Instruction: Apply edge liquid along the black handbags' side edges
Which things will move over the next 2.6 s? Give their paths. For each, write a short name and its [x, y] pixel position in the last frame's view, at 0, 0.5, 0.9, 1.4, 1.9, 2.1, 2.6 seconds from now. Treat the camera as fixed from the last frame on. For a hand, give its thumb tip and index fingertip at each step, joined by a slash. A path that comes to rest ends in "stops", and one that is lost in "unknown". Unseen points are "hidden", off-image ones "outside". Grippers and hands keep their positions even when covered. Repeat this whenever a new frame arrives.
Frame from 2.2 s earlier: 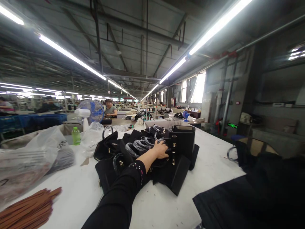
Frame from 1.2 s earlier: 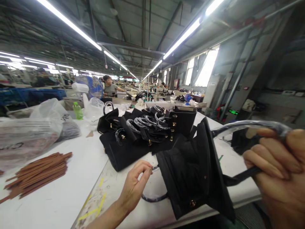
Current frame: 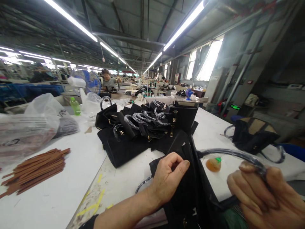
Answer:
black handbag with wrapped handles: [183, 181] [190, 189] [190, 180] [193, 177] [195, 174] [197, 174] [198, 172]
left hand: [189, 162]/[182, 171] [197, 161]/[190, 174] [190, 162]/[185, 173] [164, 178]/[163, 181] [185, 177]/[180, 167] [188, 176]/[186, 171] [183, 166]/[181, 169]
right hand: [266, 165]/[250, 175] [275, 162]/[253, 166] [261, 148]/[244, 149] [243, 134]/[235, 126] [235, 123]/[226, 118] [233, 121]/[225, 117] [225, 120]/[227, 117]

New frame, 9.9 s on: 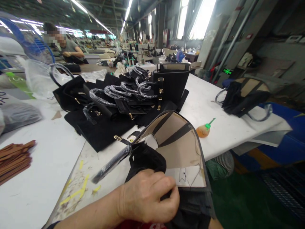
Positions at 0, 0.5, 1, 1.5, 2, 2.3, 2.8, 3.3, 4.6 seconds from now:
black handbag with wrapped handles: [172, 165] [174, 164] [175, 161] [147, 135] [153, 133] [183, 130] [166, 154] [160, 159] [160, 158]
amber squeeze bottle with green nozzle: [203, 130] [203, 130] [203, 130] [206, 130] [225, 146] [266, 160] [271, 174] [253, 190] [240, 187]
left hand: [167, 189]/[173, 195] [171, 188]/[175, 194] [172, 185]/[179, 182] [148, 145]/[141, 145] [151, 139]/[146, 138] [170, 137]/[178, 136] [172, 178]/[169, 184] [169, 184]/[166, 187] [169, 184]/[168, 186]
right hand: [183, 206]/[176, 199] [222, 139]/[226, 135] [204, 131]/[211, 126] [197, 132]/[202, 127] [209, 143]/[208, 135] [248, 150]/[234, 145] [248, 175]/[240, 159] [238, 189]/[232, 173] [225, 183]/[219, 174]

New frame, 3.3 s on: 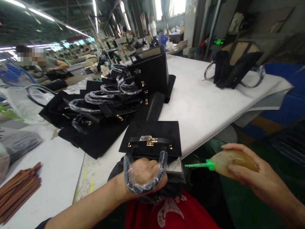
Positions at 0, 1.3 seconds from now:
amber squeeze bottle with green nozzle: [232, 164] [221, 164]
right hand: [228, 163]/[224, 149] [216, 160]/[213, 153]

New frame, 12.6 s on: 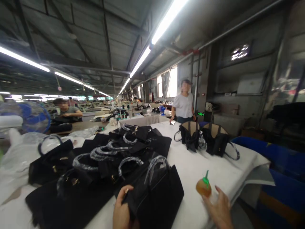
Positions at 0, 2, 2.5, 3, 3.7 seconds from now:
black handbag with wrapped handles: hidden [147, 219] [144, 219] [140, 218] outside
right hand: [206, 197]/[214, 190] [140, 204]/[137, 200] unknown

